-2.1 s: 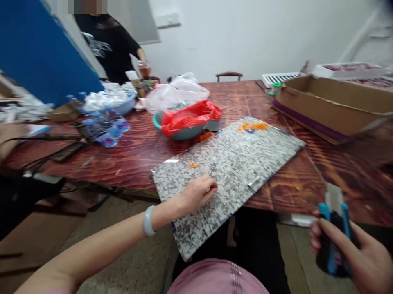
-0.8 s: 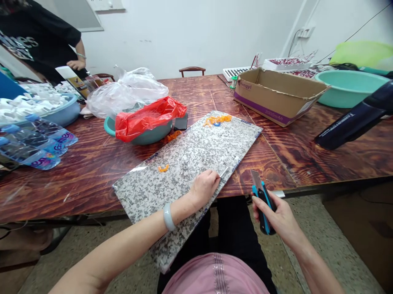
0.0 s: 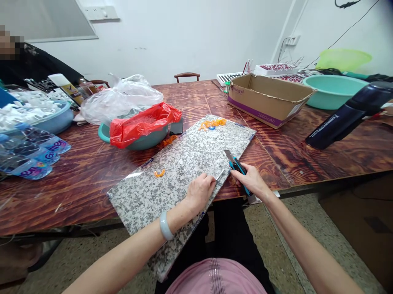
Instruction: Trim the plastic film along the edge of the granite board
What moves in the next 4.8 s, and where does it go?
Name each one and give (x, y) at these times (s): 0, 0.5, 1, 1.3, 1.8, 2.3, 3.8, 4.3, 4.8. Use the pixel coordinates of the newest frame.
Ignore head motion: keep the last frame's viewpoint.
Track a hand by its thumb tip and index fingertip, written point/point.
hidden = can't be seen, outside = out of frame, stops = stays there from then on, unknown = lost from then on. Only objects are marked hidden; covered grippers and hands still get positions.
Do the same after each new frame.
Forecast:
blue and black utility knife: (238, 170) (237, 170) (237, 168) (236, 167) (237, 169) (236, 170) (227, 186) (227, 187) (224, 185)
left hand: (215, 182)/(213, 185) (214, 186)/(215, 187) (214, 182)/(215, 185) (214, 182)/(215, 185) (214, 182)/(216, 185) (214, 182)/(216, 185) (213, 183)/(214, 186) (213, 191)/(212, 189) (209, 190)/(210, 192)
right hand: (233, 171)/(233, 174) (232, 172)/(232, 173) (232, 171)/(230, 170) (231, 171)/(227, 169) (231, 174)/(226, 170) (229, 173)/(228, 171) (228, 192)/(230, 188) (230, 193)/(231, 191) (229, 190)/(228, 189)

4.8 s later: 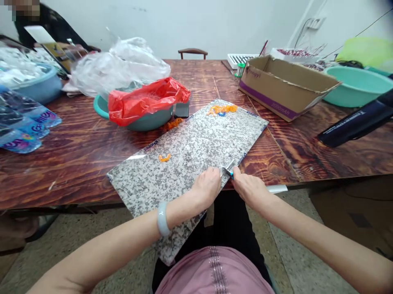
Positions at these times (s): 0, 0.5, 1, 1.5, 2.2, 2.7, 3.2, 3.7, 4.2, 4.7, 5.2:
blue and black utility knife: (232, 174) (230, 174) (250, 180) (255, 174) (250, 148) (251, 161) (249, 166) (249, 167) (250, 168) (250, 169) (254, 168)
clear plastic film with blue print: (189, 160) (192, 167) (192, 167) (193, 163) stops
left hand: (218, 178)/(218, 180) (202, 186)/(200, 190) (216, 178)/(217, 181) (222, 173)/(222, 176) (222, 179)/(224, 175) (224, 170)/(224, 173) (225, 176)/(225, 175) (223, 173)/(224, 174) (223, 174)/(224, 173) stops
right hand: (237, 179)/(236, 178) (236, 179)/(233, 176) (245, 181)/(249, 181) (247, 173)/(253, 176) (245, 151)/(249, 153) (243, 159)/(240, 156) (241, 165)/(235, 157) (241, 165)/(235, 157) (239, 166)/(235, 158) (239, 165)/(235, 158) (243, 163)/(240, 158)

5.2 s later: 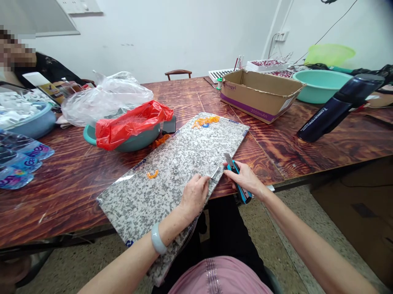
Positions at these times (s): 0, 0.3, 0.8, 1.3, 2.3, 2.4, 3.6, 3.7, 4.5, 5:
blue and black utility knife: (236, 175) (230, 181) (226, 186) (223, 185) (219, 184) (224, 185) (229, 162) (231, 160) (235, 174) (234, 177)
left hand: (207, 183)/(210, 180) (206, 183)/(209, 182) (206, 183)/(209, 184) (208, 187)/(208, 186) (206, 203)/(209, 207) (202, 196)/(204, 199) (209, 187)/(209, 188) (209, 189)/(210, 185) (209, 181)/(211, 183) (211, 186)/(212, 185)
right hand: (225, 171)/(223, 166) (223, 183)/(228, 185) (223, 189)/(227, 187) (226, 190)/(226, 186) (222, 189)/(222, 185) (222, 189)/(224, 186) (225, 165)/(228, 165) (227, 163)/(230, 163) (225, 171)/(222, 167) (224, 173)/(220, 165)

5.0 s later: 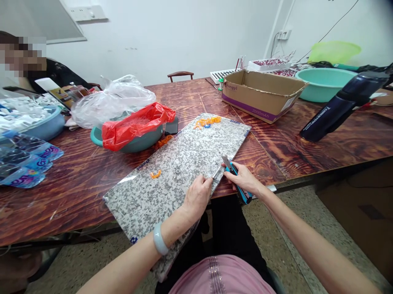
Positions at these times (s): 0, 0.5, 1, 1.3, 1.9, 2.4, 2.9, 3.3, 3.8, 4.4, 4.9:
blue and black utility knife: (235, 176) (235, 176) (234, 177) (234, 177) (234, 177) (231, 182) (227, 185) (225, 184) (224, 183) (220, 181) (235, 180)
left hand: (212, 186)/(213, 184) (211, 181)/(213, 183) (210, 182)/(213, 182) (210, 182)/(214, 183) (209, 182)/(214, 182) (208, 182)/(210, 178) (208, 182)/(210, 182) (208, 182)/(210, 182) (209, 186)/(209, 188) (215, 209)/(217, 214) (208, 185)/(209, 188)
right hand: (225, 173)/(221, 165) (225, 174)/(221, 167) (223, 174)/(220, 166) (223, 175)/(220, 166) (223, 175)/(220, 167) (226, 185)/(229, 185) (226, 189)/(228, 185) (227, 189)/(228, 186) (227, 188)/(227, 185) (225, 187)/(225, 184) (231, 184)/(234, 185)

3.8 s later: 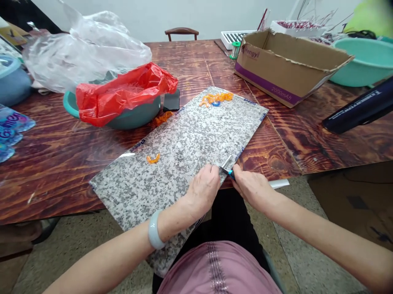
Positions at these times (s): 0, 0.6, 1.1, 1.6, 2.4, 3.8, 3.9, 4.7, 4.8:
blue and black utility knife: (232, 174) (227, 171) (246, 172) (252, 166) (244, 150) (249, 165) stops
left hand: (217, 177)/(216, 180) (224, 205)/(226, 209) (215, 176)/(216, 179) (215, 175)/(216, 179) (215, 177)/(218, 178) (218, 176)/(219, 175) stops
right hand: (235, 179)/(236, 176) (234, 179)/(233, 174) (241, 176)/(244, 177) (244, 167)/(249, 170) (238, 153)/(239, 153) (237, 161)/(235, 158) (236, 161)/(234, 157) stops

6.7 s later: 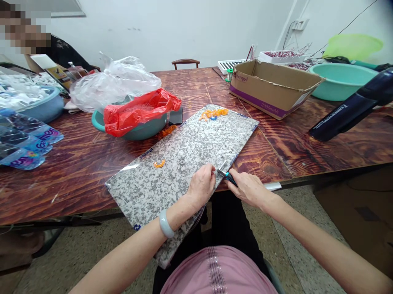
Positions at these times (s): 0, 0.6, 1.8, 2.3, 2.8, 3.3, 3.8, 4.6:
blue and black utility knife: (232, 179) (229, 176) (233, 181) (233, 182) (241, 178) (237, 156) (242, 153) (242, 154)
left hand: (213, 174)/(216, 174) (215, 176)/(216, 177) (206, 177)/(206, 179) unknown
right hand: (228, 182)/(233, 180) (229, 182)/(232, 177) (235, 186)/(237, 181) (235, 188)/(237, 183) (236, 180)/(239, 181) (232, 159)/(233, 160) (237, 157)/(242, 157) (237, 157)/(241, 158)

